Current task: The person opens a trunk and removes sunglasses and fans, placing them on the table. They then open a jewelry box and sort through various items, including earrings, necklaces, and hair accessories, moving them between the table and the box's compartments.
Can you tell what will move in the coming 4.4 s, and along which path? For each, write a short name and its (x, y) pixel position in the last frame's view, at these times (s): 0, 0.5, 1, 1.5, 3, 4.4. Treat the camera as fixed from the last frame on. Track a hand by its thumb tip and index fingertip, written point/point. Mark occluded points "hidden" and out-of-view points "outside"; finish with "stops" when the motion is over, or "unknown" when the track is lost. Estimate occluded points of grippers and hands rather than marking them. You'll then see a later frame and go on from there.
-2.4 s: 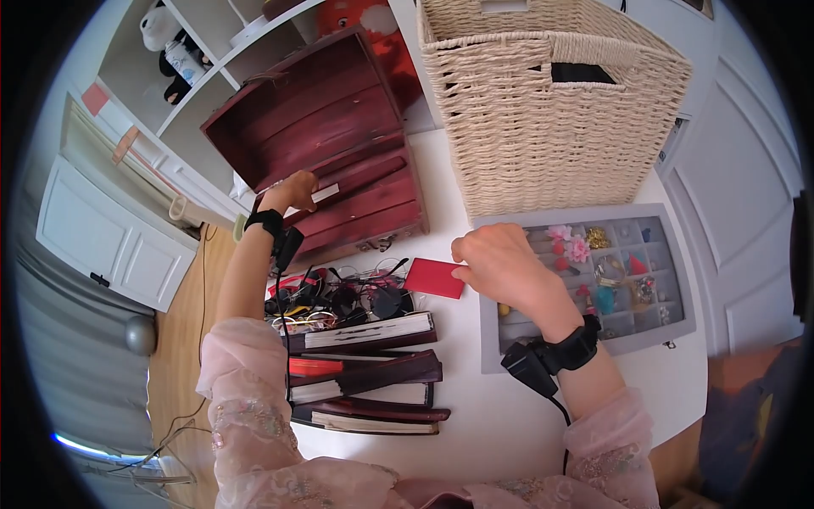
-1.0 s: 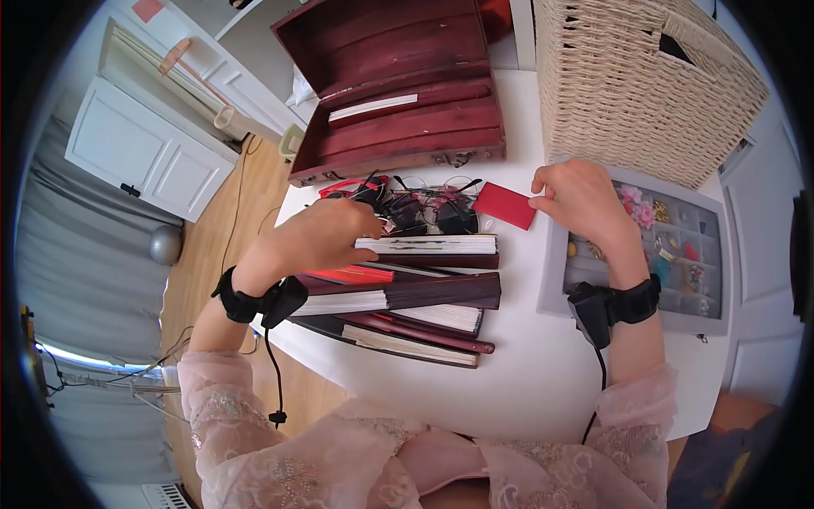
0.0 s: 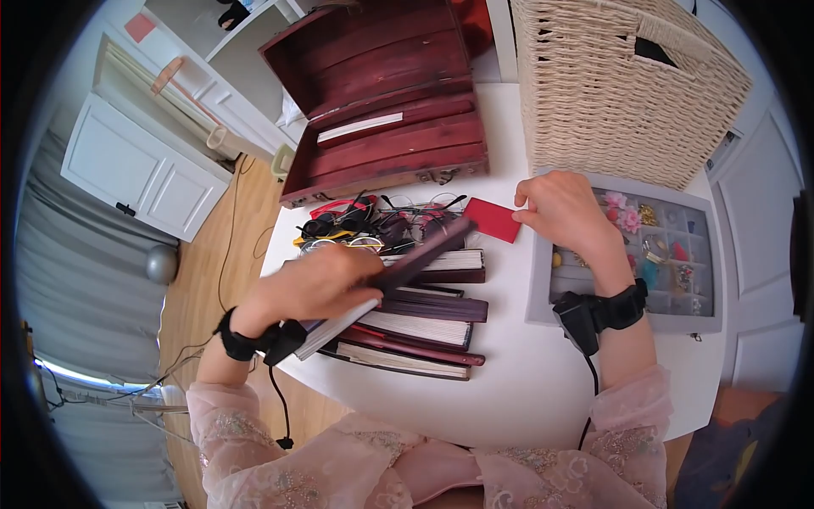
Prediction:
dark purple folding fan with white paper: (385, 281) (340, 119) (374, 127) (393, 122) (397, 129) (397, 129)
dark folding fan with black-and-white patterned paper: (432, 265) (432, 265) (432, 265) (432, 265) (390, 266) (372, 85)
left hand: (373, 296)/(367, 280) (286, 105)/(295, 106) (327, 130)/(334, 128) (344, 130)/(348, 135) (383, 281)/(398, 253) (337, 77)/(338, 83)

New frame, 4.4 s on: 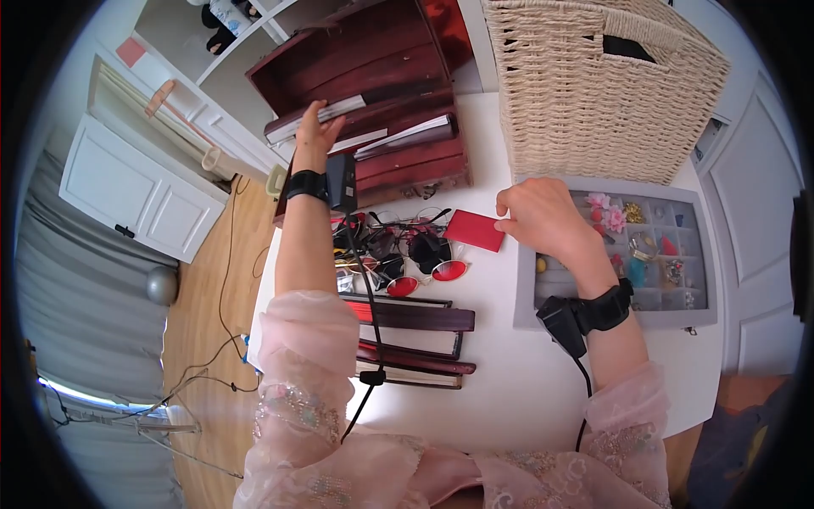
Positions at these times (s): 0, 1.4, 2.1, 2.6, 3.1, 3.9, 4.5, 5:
dark folding fan with black-and-white patterned paper: (356, 104) (375, 135) stops
dark purple folding fan with red paper: (378, 313) (378, 313) (373, 309) (244, 161) (337, 136) (374, 159) (377, 154) (372, 160)
left hand: (321, 99)/(323, 104) (335, 242)/(340, 227) (353, 323)/(363, 300) (240, 171)/(255, 148) (310, 128)/(322, 138) (354, 148)/(363, 148) (366, 145)/(365, 149) (360, 268)/(363, 261)

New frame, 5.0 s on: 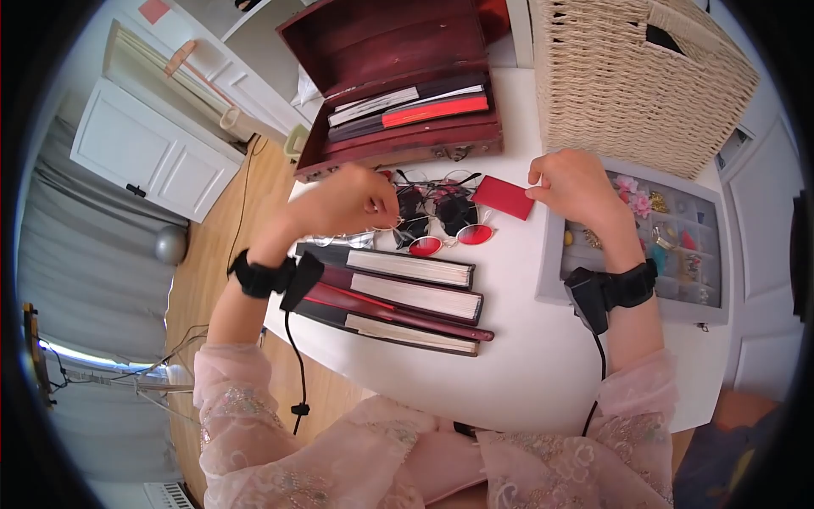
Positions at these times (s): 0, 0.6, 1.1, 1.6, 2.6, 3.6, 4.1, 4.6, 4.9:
black folding fan with white paper: (385, 262) (385, 262) (385, 263) (385, 262) (346, 83) (398, 114) (408, 124) stops
left hand: (387, 221)/(391, 214) (370, 272)/(390, 249) (372, 274)/(390, 250) (373, 273)/(385, 254) (300, 87)/(312, 89) (371, 120)/(370, 112) (382, 118)/(387, 113) (369, 139)/(372, 106) (380, 122)/(373, 115)

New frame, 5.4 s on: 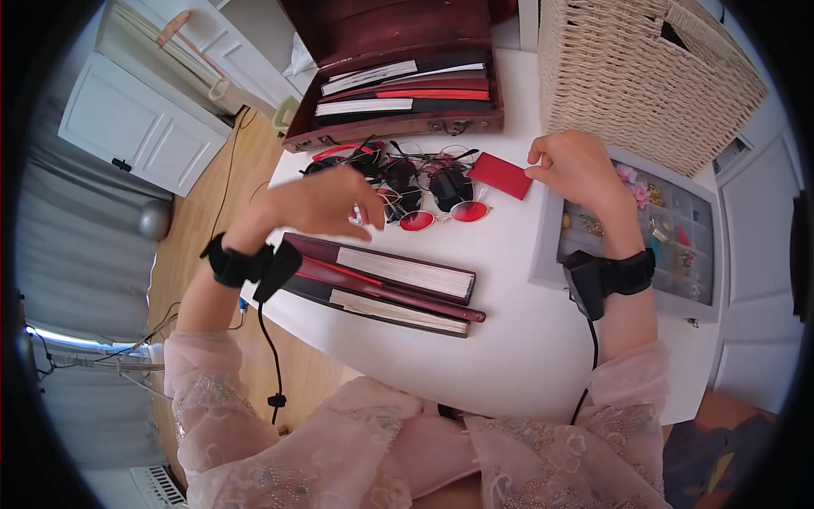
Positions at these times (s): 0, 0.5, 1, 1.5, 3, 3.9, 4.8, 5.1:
maroon folding fan with white paper: (380, 266) (382, 268) (382, 268) (398, 96) (412, 110) stops
maroon folding fan with red paper: (383, 290) (383, 290) (383, 290) (383, 290) (383, 290) (426, 223) (406, 115) (404, 118)
left hand: (369, 234)/(377, 223) (360, 274)/(377, 252) (361, 272)/(368, 254) (351, 111)/(357, 89) (409, 227)/(408, 212) (380, 245)/(410, 202) (390, 116)/(403, 108) (394, 110)/(401, 108)

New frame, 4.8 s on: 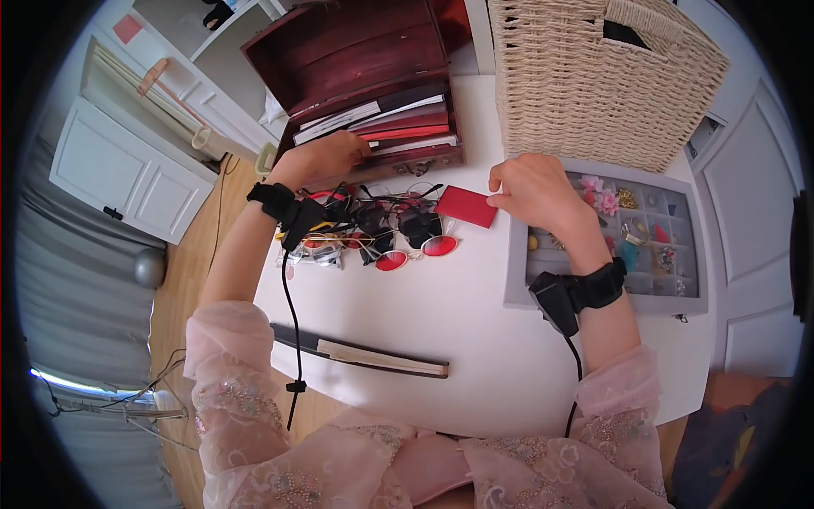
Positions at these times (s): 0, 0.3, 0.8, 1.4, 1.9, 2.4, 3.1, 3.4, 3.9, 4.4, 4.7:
black folding fan with cream paper: (356, 356) (356, 356) (356, 356) (351, 316) (333, 132) (349, 138) (366, 128) (272, 54) (324, 137) (367, 133) (368, 133)
left hand: (356, 162)/(368, 152) (359, 155)/(366, 152) (336, 300)/(336, 274) (326, 332)/(334, 305) (319, 145)/(322, 120) (336, 153)/(338, 132) (347, 151)/(352, 130) (298, 82)/(289, 79) (316, 127)/(324, 129) (348, 135)/(347, 133) (348, 150)/(350, 123)

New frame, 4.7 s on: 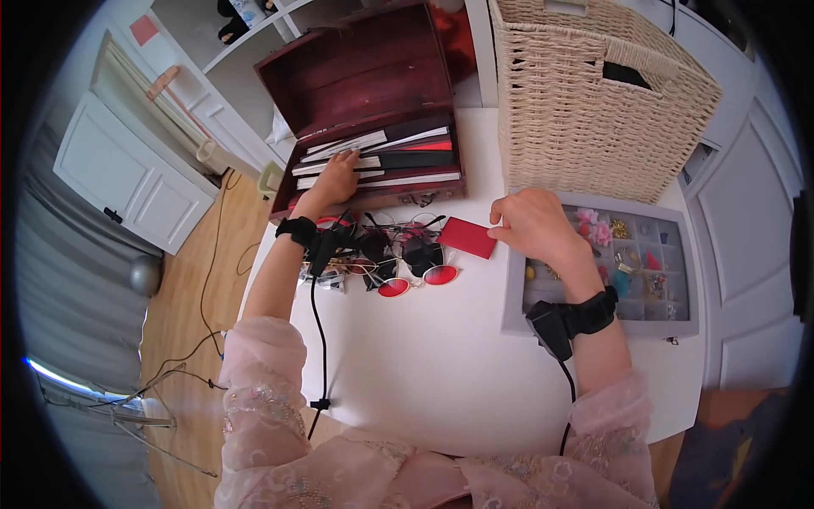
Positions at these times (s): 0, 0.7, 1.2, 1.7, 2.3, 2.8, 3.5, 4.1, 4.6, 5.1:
dark-lensed sunglasses: (420, 237) (420, 237) (416, 234) (422, 233) (445, 223) (418, 230) (385, 122) (409, 137) (383, 143) (366, 142)
left hand: (354, 177)/(357, 150) (360, 207)/(364, 199) (385, 236)/(394, 224) (391, 219)/(397, 210) (417, 212)/(421, 201) (397, 208)/(404, 197) (254, 155)/(255, 149) (263, 160)/(265, 157) (280, 164)/(280, 158) (296, 180)/(294, 171)
right hand: (496, 232)/(501, 223) (494, 234)/(501, 226) (497, 232)/(502, 223) (496, 232)/(501, 223) (464, 210)/(465, 188) (431, 229)/(437, 213) (408, 100)/(410, 93) (432, 124)/(431, 119) (410, 137)/(411, 134) (404, 221)/(407, 215)

